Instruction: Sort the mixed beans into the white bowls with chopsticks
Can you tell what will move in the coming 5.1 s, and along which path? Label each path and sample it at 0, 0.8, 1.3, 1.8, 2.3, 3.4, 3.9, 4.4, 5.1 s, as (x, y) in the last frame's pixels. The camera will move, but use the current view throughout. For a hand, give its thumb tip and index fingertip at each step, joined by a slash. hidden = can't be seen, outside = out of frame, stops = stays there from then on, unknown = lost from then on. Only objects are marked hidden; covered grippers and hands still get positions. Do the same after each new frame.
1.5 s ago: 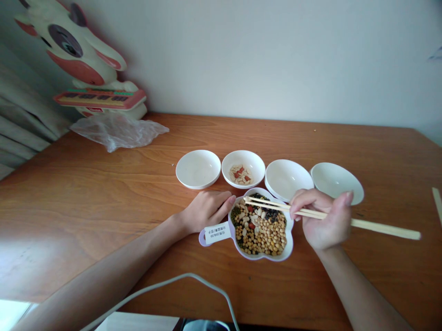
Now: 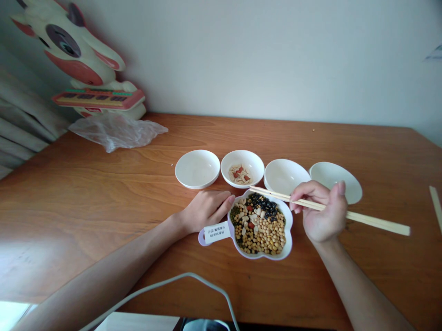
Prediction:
pair of wooden chopsticks: (326, 209) (320, 214) (336, 214) (336, 207) (332, 205) (320, 211) (323, 216) (313, 215) (314, 218)
red goji berry: (249, 208) (249, 208) (254, 194) (258, 181) (257, 180) hidden hidden hidden hidden
right hand: (344, 182)/(293, 202) (328, 194)/(286, 219) (367, 188)/(301, 210) (373, 185)/(307, 198) (363, 181)/(303, 195) (338, 184)/(291, 215) (340, 192)/(294, 226) (323, 191)/(283, 225) (335, 195)/(285, 228)

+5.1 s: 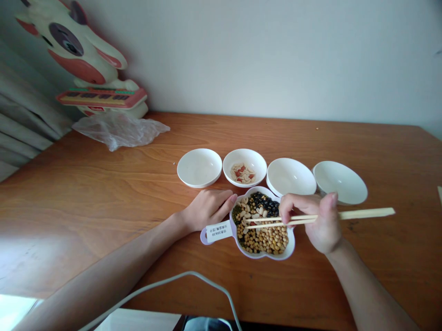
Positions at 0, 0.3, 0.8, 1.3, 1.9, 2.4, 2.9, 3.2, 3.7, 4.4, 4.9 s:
pair of wooden chopsticks: (318, 218) (318, 218) (317, 218) (320, 220) (339, 216) (334, 212) (318, 231) (313, 239) (323, 239) (331, 216) (331, 224)
right hand: (341, 195)/(288, 228) (336, 197)/(287, 227) (328, 194)/(284, 226) (329, 198)/(285, 226) (377, 198)/(304, 205) (363, 190)/(299, 200) (321, 224)/(281, 231) (306, 234)/(274, 235) (322, 229)/(278, 236) (352, 196)/(294, 205) (344, 212)/(291, 218)

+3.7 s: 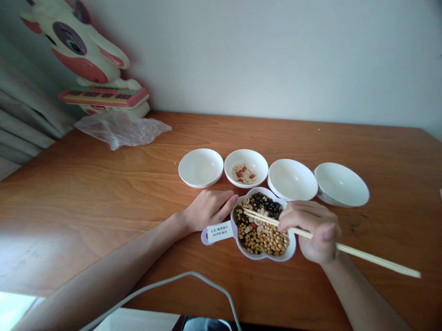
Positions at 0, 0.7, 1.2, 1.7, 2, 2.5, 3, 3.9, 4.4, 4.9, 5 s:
pair of wooden chopsticks: (325, 241) (333, 218) (333, 227) (321, 233) (330, 241) (327, 223) (322, 225) (336, 223) (329, 215) (320, 220) (319, 222)
right hand: (325, 231)/(280, 237) (354, 199)/(296, 207) (346, 214)/(292, 220) (310, 221)/(282, 223) (328, 228)/(286, 225) (335, 208)/(288, 218) (315, 203)/(282, 217) (347, 202)/(295, 211) (355, 193)/(294, 213) (339, 204)/(283, 218) (333, 205)/(282, 218)

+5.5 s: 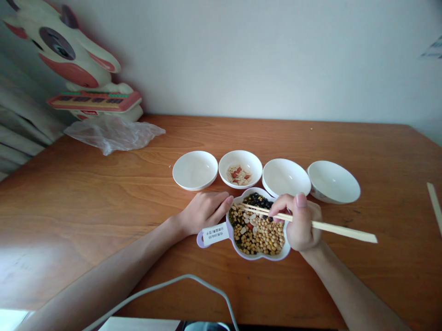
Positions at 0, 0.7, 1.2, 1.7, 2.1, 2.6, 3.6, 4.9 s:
pair of wooden chopsticks: (305, 222) (333, 225) (321, 211) (319, 202) (317, 184) (327, 187) (330, 213) (328, 212)
right hand: (298, 197)/(271, 220) (350, 207)/(292, 213) (331, 192)/(290, 203) (327, 180)/(292, 192) (313, 183)/(308, 185) (338, 164)/(303, 193) (327, 197)/(298, 223) (336, 196)/(292, 221)

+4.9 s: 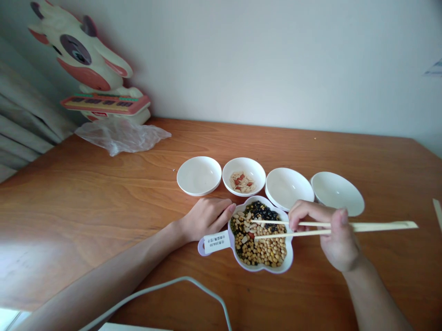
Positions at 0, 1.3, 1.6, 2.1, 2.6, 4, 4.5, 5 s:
pair of wooden chopsticks: (332, 228) (324, 223) (329, 223) (343, 236) (334, 222) (344, 226) (332, 228) (339, 235)
right hand: (341, 212)/(295, 234) (306, 204)/(290, 229) (318, 200)/(294, 226) (360, 218)/(308, 228) (345, 200)/(302, 211) (344, 206)/(304, 229) (319, 209)/(297, 231) (332, 211)/(299, 234)

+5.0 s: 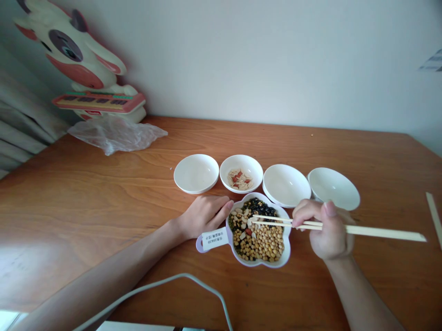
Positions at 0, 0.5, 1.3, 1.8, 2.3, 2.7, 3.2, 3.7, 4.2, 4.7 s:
pair of wooden chopsticks: (334, 228) (346, 223) (343, 226) (344, 218) (332, 214) (330, 216) (329, 218) (343, 220) (329, 221) (326, 216)
right hand: (327, 205)/(295, 229) (381, 207)/(316, 217) (353, 206)/(300, 217) (367, 201)/(314, 226) (347, 194)/(304, 221) (356, 196)/(305, 223) (330, 196)/(300, 225) (378, 203)/(314, 215) (351, 202)/(299, 211) (344, 198)/(296, 207)

